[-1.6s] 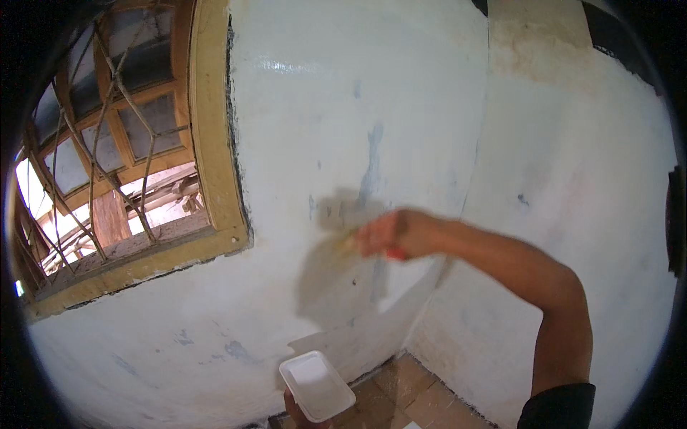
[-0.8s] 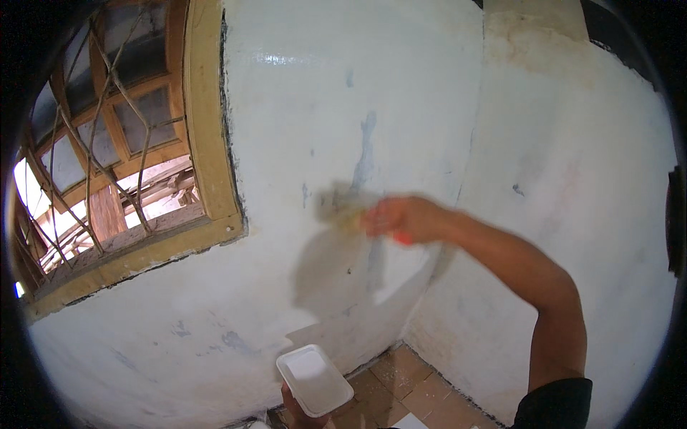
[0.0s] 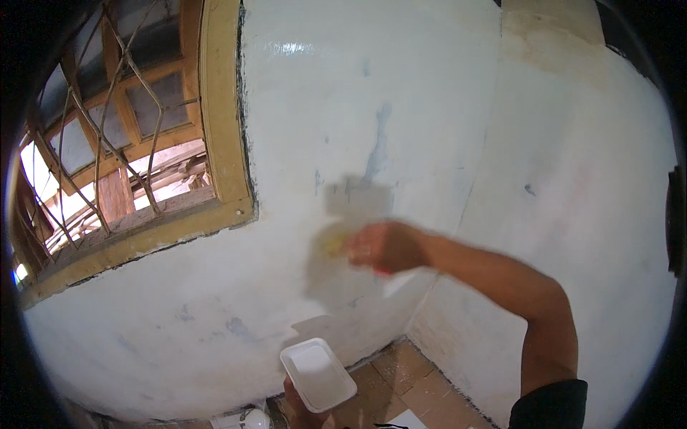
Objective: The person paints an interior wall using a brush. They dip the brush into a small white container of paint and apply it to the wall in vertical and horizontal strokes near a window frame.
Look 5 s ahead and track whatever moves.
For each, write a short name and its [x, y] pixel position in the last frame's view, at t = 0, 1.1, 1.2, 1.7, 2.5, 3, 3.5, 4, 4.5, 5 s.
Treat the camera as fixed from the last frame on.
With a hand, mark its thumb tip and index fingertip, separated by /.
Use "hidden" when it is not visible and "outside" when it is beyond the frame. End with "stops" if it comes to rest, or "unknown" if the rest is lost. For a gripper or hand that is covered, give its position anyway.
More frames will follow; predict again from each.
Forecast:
wooden paintbrush with red tip: [350, 248] [400, 26] [330, 78] [383, 290] [394, 351] [398, 352] [403, 349] [406, 345] [417, 342] [409, 343]
white rectangular plastic paint container: [318, 374] [323, 371] [318, 372] [326, 367] [363, 357] [381, 355] [389, 359] [389, 362] [382, 358] [373, 356]
left hand: [289, 372]/[304, 357] [296, 369]/[314, 352] [289, 370]/[308, 351] [297, 362]/[317, 349] [338, 350]/[363, 337] [353, 348]/[378, 335] [371, 356]/[389, 343] [388, 360]/[387, 346] [355, 350]/[374, 340] [340, 349]/[366, 338]
right hand: [368, 265]/[357, 263] [352, 22]/[346, 14] [334, 105]/[326, 87] [384, 299]/[384, 293] [394, 346]/[397, 345] [400, 354]/[401, 344] [415, 370]/[406, 358] [415, 360]/[410, 352] [418, 355]/[422, 343] [411, 351]/[414, 342]

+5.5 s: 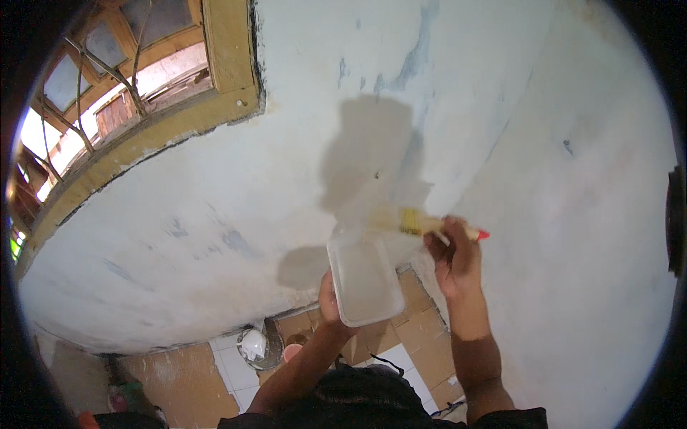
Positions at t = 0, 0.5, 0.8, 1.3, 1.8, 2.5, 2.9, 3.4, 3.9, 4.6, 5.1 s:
wooden paintbrush with red tip: [429, 225] outside [345, 166] outside [375, 47] [384, 94] [323, 47] outside [335, 142] [335, 165] [333, 150]
white rectangular plastic paint container: [365, 278] [334, 277] [327, 277] [329, 282] [324, 287] stops
left hand: [331, 268]/[360, 255] [303, 270]/[328, 253] [297, 271]/[323, 255] [299, 274]/[321, 259] [293, 278]/[317, 263] [298, 280]/[321, 264] [289, 286]/[312, 267] stops
right hand: [451, 221]/[449, 219] outside [361, 196]/[357, 181] outside [391, 65]/[376, 54] [401, 113]/[388, 106] [332, 75]/[315, 60] outside [351, 162]/[355, 160] [355, 188]/[356, 182] unknown

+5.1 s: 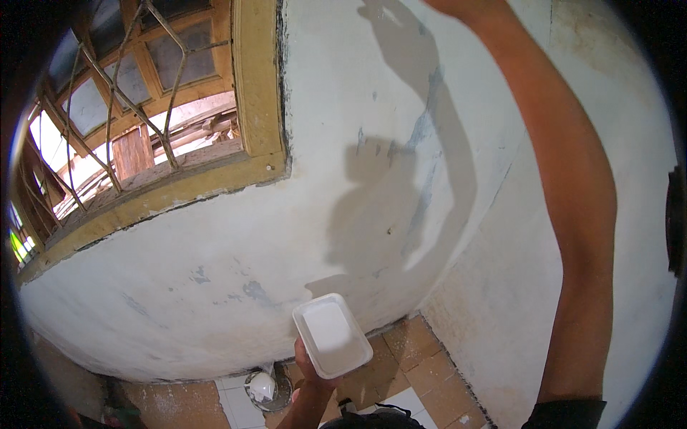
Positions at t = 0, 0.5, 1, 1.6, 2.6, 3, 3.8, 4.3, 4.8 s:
wooden paintbrush with red tip: [346, 212] [345, 198] [338, 221] [334, 145] [334, 264] [382, 117] [356, 144] [356, 141] [340, 279]
white rectangular plastic paint container: [333, 336] [327, 338] [329, 337] [325, 339] [327, 340] [326, 342] [318, 344] stops
left hand: [304, 331]/[322, 316] [296, 333]/[318, 315] [303, 334]/[322, 317] [301, 333]/[318, 318] [297, 335]/[319, 318] [297, 338]/[315, 320] [289, 343]/[307, 326] stops
right hand: outside [355, 209]/[346, 203] [354, 247]/[349, 237] [344, 191]/[337, 177] [346, 285]/[340, 273] [361, 132]/[360, 126] [343, 151]/[350, 141] [349, 151]/[345, 140] [353, 301]/[344, 288]

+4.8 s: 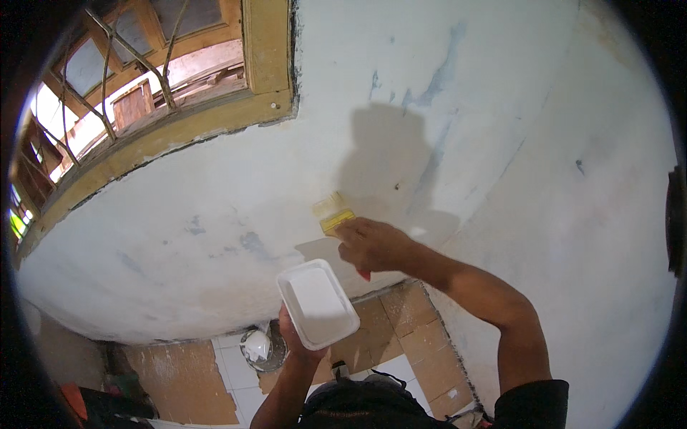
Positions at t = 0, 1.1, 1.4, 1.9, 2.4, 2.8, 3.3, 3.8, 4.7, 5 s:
wooden paintbrush with red tip: [345, 234] [483, 18] [388, 213] [516, 20] [428, 168] [457, 69] [465, 89] [402, 203] [414, 187] outside
white rectangular plastic paint container: [318, 304] [328, 303] [331, 304] [330, 300] [334, 301] [337, 303] [340, 306] [340, 305] [332, 302] [330, 296]
left hand: [288, 297]/[307, 282] [299, 297]/[319, 281] [305, 298]/[322, 281] [302, 292]/[322, 278] [306, 295]/[326, 279] [308, 296]/[327, 281] [313, 299]/[332, 284] [311, 294]/[333, 282] [301, 295]/[325, 277] [298, 288]/[321, 270]
right hand: [356, 259]/[348, 244] outside [398, 236]/[394, 227] outside [441, 183]/[430, 179] [457, 91]/[459, 64] [468, 93]/[457, 83] [409, 223]/[402, 217] [431, 203]/[422, 202] outside

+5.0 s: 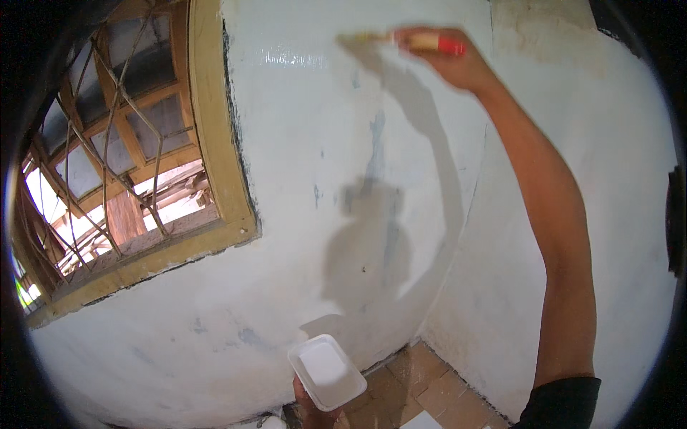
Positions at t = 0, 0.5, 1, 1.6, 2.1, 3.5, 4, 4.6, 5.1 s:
wooden paintbrush with red tip: [399, 40] [378, 266] [396, 231] [418, 184] [399, 217] [432, 318] [437, 319] [451, 315] [470, 324]
white rectangular plastic paint container: [326, 372] [332, 370] [346, 361] [373, 353] [384, 346] [408, 336] [416, 336] [438, 331] [456, 330]
left hand: [297, 369]/[314, 352] [301, 371]/[319, 352] [317, 362]/[334, 342] [346, 357]/[359, 339] [358, 351]/[369, 332] [382, 339]/[398, 321] [391, 336]/[404, 321] [414, 332]/[429, 317] [434, 328]/[451, 316]
right hand: [407, 51]/[398, 43] [393, 281]/[383, 279] [448, 14]/[443, 9] [423, 187]/[413, 184] [398, 234]/[392, 215] [432, 315]/[434, 315] [442, 318]/[442, 313] [458, 327]/[456, 318] [478, 335]/[476, 327]

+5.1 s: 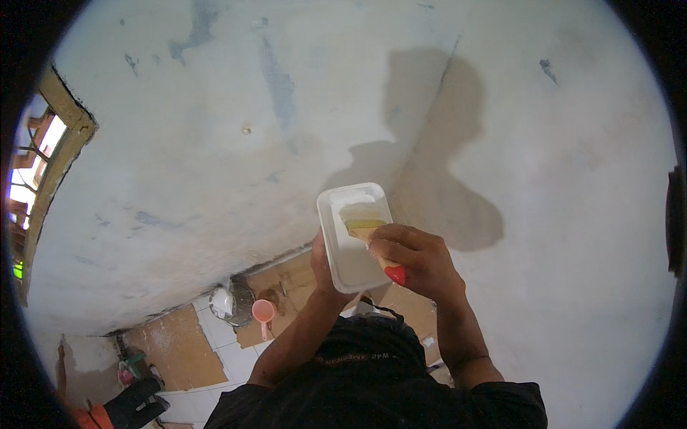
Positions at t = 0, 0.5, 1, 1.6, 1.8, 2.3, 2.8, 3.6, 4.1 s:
wooden paintbrush with red tip: [372, 238] [401, 230] [423, 228] [414, 226] [419, 230] [424, 230] [422, 224] [483, 104] [450, 112]
white rectangular plastic paint container: [359, 237] [383, 237] [395, 239] [400, 238] [399, 237] [388, 238] [384, 233] [397, 189] [370, 220]
left hand: [325, 226]/[357, 214] [349, 225]/[381, 214] [364, 228]/[391, 216] [365, 224]/[399, 213] [365, 222]/[397, 211] [351, 222]/[385, 213] [351, 216]/[380, 205] [366, 183]/[385, 164] [340, 225]/[356, 200]
right hand: [384, 260]/[378, 248] [411, 253]/[409, 240] [429, 242]/[431, 231] [420, 249]/[420, 237] [424, 257]/[425, 241] [419, 242]/[427, 227] [427, 225]/[432, 217] [488, 109]/[490, 106] [452, 112]/[452, 110]

